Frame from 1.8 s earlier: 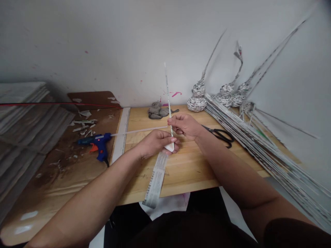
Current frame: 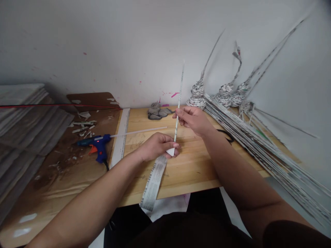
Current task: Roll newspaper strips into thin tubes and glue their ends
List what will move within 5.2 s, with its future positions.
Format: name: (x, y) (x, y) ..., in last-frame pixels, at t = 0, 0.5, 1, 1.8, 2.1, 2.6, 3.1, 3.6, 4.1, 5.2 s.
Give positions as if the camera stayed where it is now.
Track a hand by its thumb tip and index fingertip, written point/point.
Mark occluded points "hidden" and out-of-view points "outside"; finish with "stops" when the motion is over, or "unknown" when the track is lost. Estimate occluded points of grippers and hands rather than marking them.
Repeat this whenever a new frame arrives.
rolled newspaper strip tube: (176, 131) (175, 130) (175, 128) (175, 127) (174, 126) (176, 124) (174, 123) (176, 117) (175, 112) (178, 103)
right hand: (176, 109)/(174, 117) (174, 109)/(174, 118) (174, 111)/(172, 119) (172, 117)/(170, 121) (173, 116)/(171, 121) (172, 117)/(176, 122) (171, 117)/(168, 122) (172, 117)/(174, 122) (172, 121)/(170, 124) (172, 121)/(172, 125)

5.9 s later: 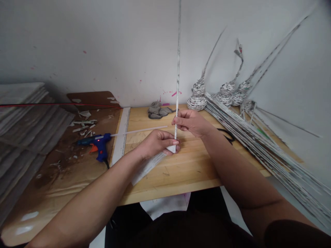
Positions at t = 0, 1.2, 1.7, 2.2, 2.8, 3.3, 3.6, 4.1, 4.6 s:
rolled newspaper strip tube: (177, 95) (181, 87) (185, 86) (189, 84) (210, 78) (227, 78) (244, 99) (226, 109) (214, 128)
left hand: (181, 142)/(180, 146) (180, 143)/(180, 147) (181, 144)/(180, 148) (180, 144)/(180, 146) (174, 135)/(172, 134) (162, 119)/(159, 115) (150, 113)/(156, 118) (166, 121)/(164, 117) (153, 113)/(153, 113)
right hand: (172, 120)/(174, 124) (174, 121)/(171, 123) (175, 124)/(178, 124) (176, 123)/(176, 123) (172, 126)/(174, 122) (168, 119)/(171, 119) (171, 112)/(173, 112) (165, 116)/(169, 117) (163, 119)/(157, 122)

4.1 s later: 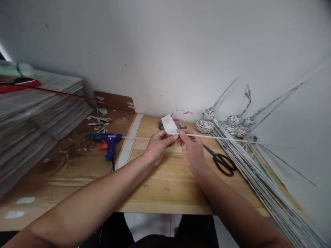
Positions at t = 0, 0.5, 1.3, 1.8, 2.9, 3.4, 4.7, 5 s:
rolled newspaper strip tube: (235, 140) (222, 154) (212, 165) (213, 173) (198, 206) (193, 198) stops
left hand: (180, 137)/(177, 132) (169, 127)/(168, 127) (159, 122)/(160, 121) (160, 122)/(161, 122) (166, 124)/(168, 125) (163, 123)/(166, 125) stops
right hand: (179, 133)/(182, 134) (177, 134)/(169, 136) (177, 139)/(175, 142) (177, 144)/(175, 146) (182, 162)/(171, 171) (178, 160)/(172, 164) (176, 160)/(173, 163) (177, 158)/(168, 166)

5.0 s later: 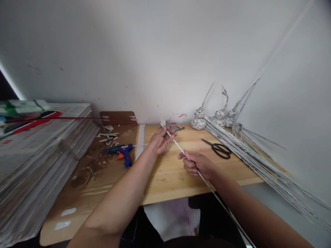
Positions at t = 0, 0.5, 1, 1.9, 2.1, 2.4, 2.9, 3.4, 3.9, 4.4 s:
rolled newspaper strip tube: (203, 178) (203, 178) (202, 178) (202, 179) (184, 156) (200, 179) (193, 178) (194, 179) (197, 178) (190, 179)
left hand: (165, 127)/(169, 129) (165, 127)/(168, 129) (165, 127)/(168, 130) (163, 128)/(167, 129) (165, 127)/(167, 130) (164, 128)/(167, 130) (157, 124)/(161, 128) (153, 124)/(157, 127) stops
right hand: (184, 151)/(177, 160) (181, 152)/(179, 155) (181, 152)/(180, 157) (181, 148)/(175, 156) (176, 152)/(178, 154) (177, 148)/(174, 155) (172, 145)/(166, 155) (168, 144)/(167, 152) (166, 146)/(167, 151) (166, 142)/(168, 149)

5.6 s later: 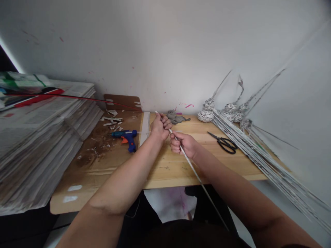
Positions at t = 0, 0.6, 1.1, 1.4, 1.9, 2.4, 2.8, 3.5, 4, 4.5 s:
right hand: (171, 130)/(171, 139) (182, 145)/(180, 152) (179, 141)/(175, 150) (174, 139)/(173, 146) (173, 133)/(171, 141) (171, 133)/(171, 140) (172, 134)/(170, 141) (172, 131)/(171, 141) (171, 134)/(173, 140) (174, 131)/(172, 140)

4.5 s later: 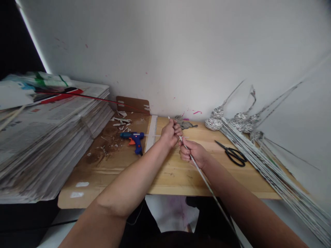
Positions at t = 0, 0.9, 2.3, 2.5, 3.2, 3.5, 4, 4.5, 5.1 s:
rolled newspaper strip tube: (201, 174) (197, 174) (200, 171) (198, 171) (201, 173) (200, 173) (200, 172) (224, 186) (222, 226)
left hand: (171, 117)/(175, 123) (171, 118)/(175, 123) (171, 119)/(175, 122) (172, 118)/(175, 122) (171, 119)/(175, 122) (170, 118)/(174, 122) (174, 120)/(179, 122) (195, 125)/(201, 128) (188, 164)/(192, 170)
right hand: (181, 137)/(179, 146) (180, 140)/(180, 147) (182, 139)/(179, 147) (182, 139)/(179, 146) (182, 143)/(179, 153) (184, 142)/(181, 152) (184, 140)/(182, 145) (204, 150)/(202, 157) (193, 184)/(192, 198)

